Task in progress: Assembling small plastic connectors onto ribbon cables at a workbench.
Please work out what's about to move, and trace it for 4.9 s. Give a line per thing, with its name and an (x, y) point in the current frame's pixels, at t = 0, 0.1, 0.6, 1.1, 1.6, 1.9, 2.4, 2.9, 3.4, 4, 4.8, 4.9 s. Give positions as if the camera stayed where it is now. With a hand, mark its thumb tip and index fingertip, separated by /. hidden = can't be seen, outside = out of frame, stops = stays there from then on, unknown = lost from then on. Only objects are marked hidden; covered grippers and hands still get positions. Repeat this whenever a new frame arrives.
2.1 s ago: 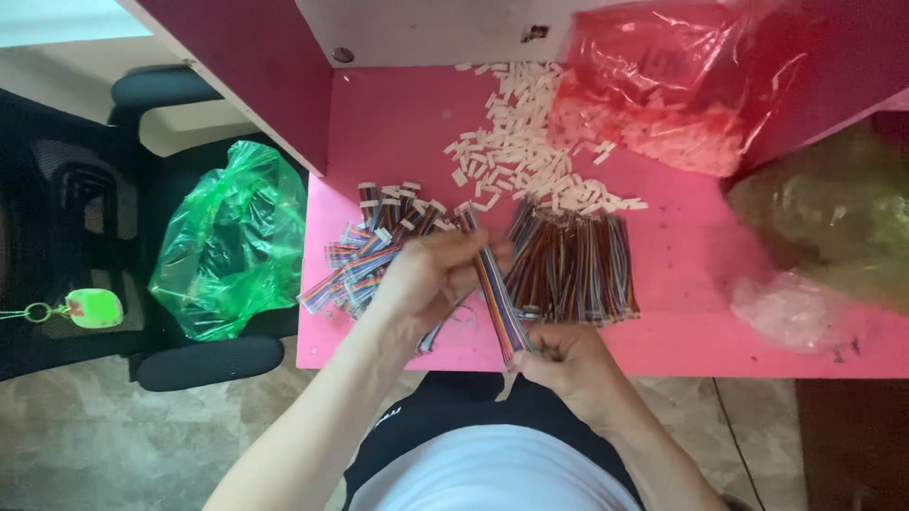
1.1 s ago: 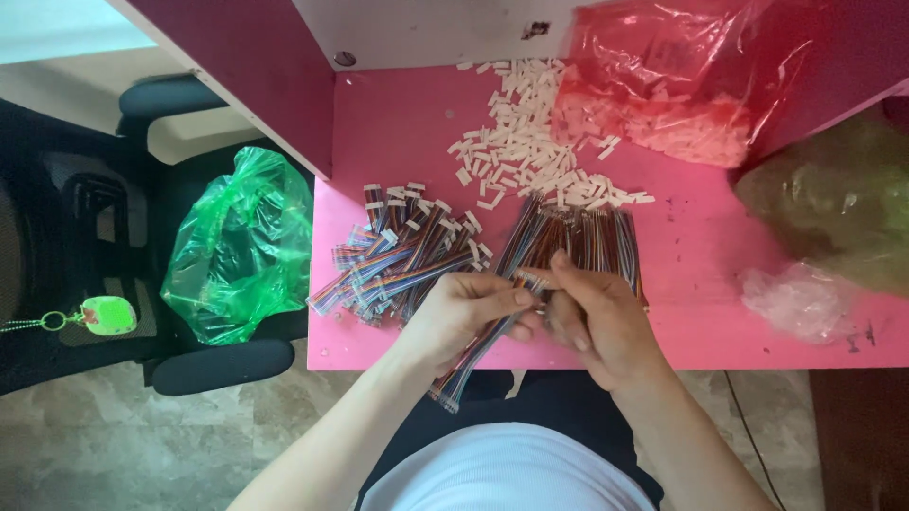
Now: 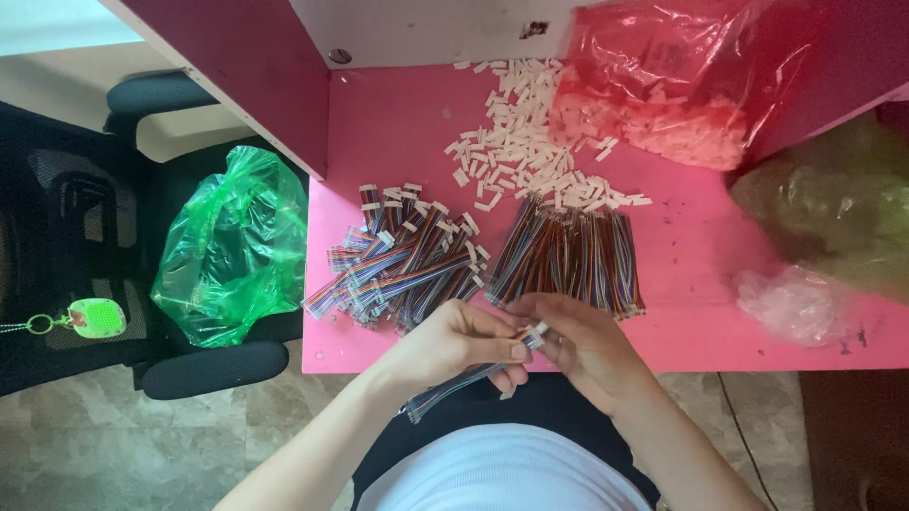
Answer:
multicolored ribbon cable: (469, 376) (469, 370) (455, 365) (457, 361) (456, 360) (459, 358) (459, 355) (455, 348) (458, 343) (465, 329) (458, 316) (456, 314)
small white plastic connector: (538, 332) (541, 322) (534, 335) (535, 336) (534, 338) (537, 337) (536, 336) (532, 328) (529, 326) (534, 313) stops
left hand: (518, 346)/(528, 355) (517, 342)/(525, 351) (513, 349)/(516, 362) (517, 348)/(515, 363) (511, 347)/(512, 362) (510, 347)/(513, 362) (516, 348)/(512, 363) (515, 337)/(513, 351) (516, 341)/(512, 349) (512, 329)/(505, 334) (513, 340)/(514, 326) (511, 340)/(518, 323)
right hand: (548, 304)/(524, 305) (548, 320)/(520, 299) (547, 327)/(525, 319) (553, 334)/(530, 323) (550, 335)/(529, 322) (552, 333)/(532, 322) (553, 330)/(533, 320) (546, 326)/(530, 314) (535, 333)/(528, 323) (538, 319)/(532, 311) stops

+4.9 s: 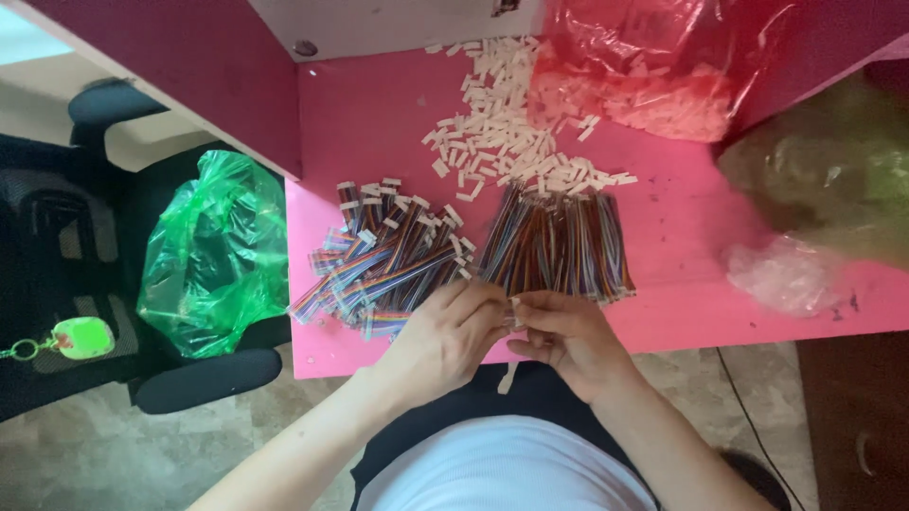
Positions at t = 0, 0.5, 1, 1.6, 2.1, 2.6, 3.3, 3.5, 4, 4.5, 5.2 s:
multicolored ribbon cable: (438, 319) (384, 243) (403, 245) (415, 252) (412, 270) stops
small white plastic connector: (516, 308) (486, 280) (459, 255) (461, 259) hidden hidden (477, 274) stops
handful of white plastic connectors: hidden (500, 62) (489, 49) (510, 101) (616, 135) (597, 225) (611, 314) (608, 332) (584, 336) (586, 274) (577, 284)
multicolored ribbon cable: hidden hidden hidden hidden hidden (520, 233) (539, 238) (532, 247) (497, 247) (499, 322) (490, 322)
left hand: (499, 338)/(505, 321) (404, 240)/(397, 228) (400, 275)/(385, 253) (419, 283)/(410, 267) (496, 295)/(470, 256) (518, 213)/(516, 194) (494, 251)/(545, 276) (547, 295)/(565, 298) (492, 232)/(507, 231) (534, 270)/(540, 280) (520, 263)/(530, 270)
right hand: (526, 307)/(518, 307) (548, 184)/(547, 181) (462, 61)/(494, 18) (467, 98)/(472, 101) (635, 114)/(617, 100) (572, 179)/(548, 205) (573, 287)/(566, 301) (570, 294)/(566, 306) (534, 309)/(535, 325) (546, 222)/(527, 254) (536, 237)/(520, 258)

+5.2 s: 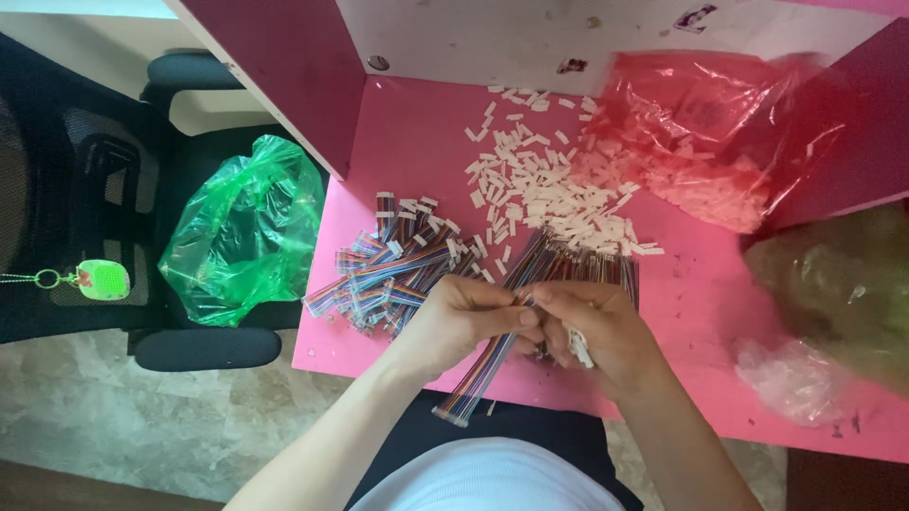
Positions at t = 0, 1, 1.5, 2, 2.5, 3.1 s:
handful of white plastic connectors: (579, 348) (574, 344) (536, 344) (510, 343) (559, 345) (575, 347)
multicolored ribbon cable: (487, 362) (484, 362) (422, 316) (415, 369) (449, 360) (452, 364)
small white plastic connector: hidden hidden (459, 373) (468, 312) (510, 311) (519, 320)
left hand: (528, 313)/(536, 321) (522, 311)/(535, 318) (439, 270)/(451, 273) (443, 324)/(456, 331) (497, 322)/(508, 329) (501, 330)/(513, 338)
right hand: (548, 290)/(528, 306) (546, 286)/(538, 316) (461, 379)/(482, 375) (474, 326)/(469, 323) (519, 313)/(494, 302) (528, 320)/(510, 317)

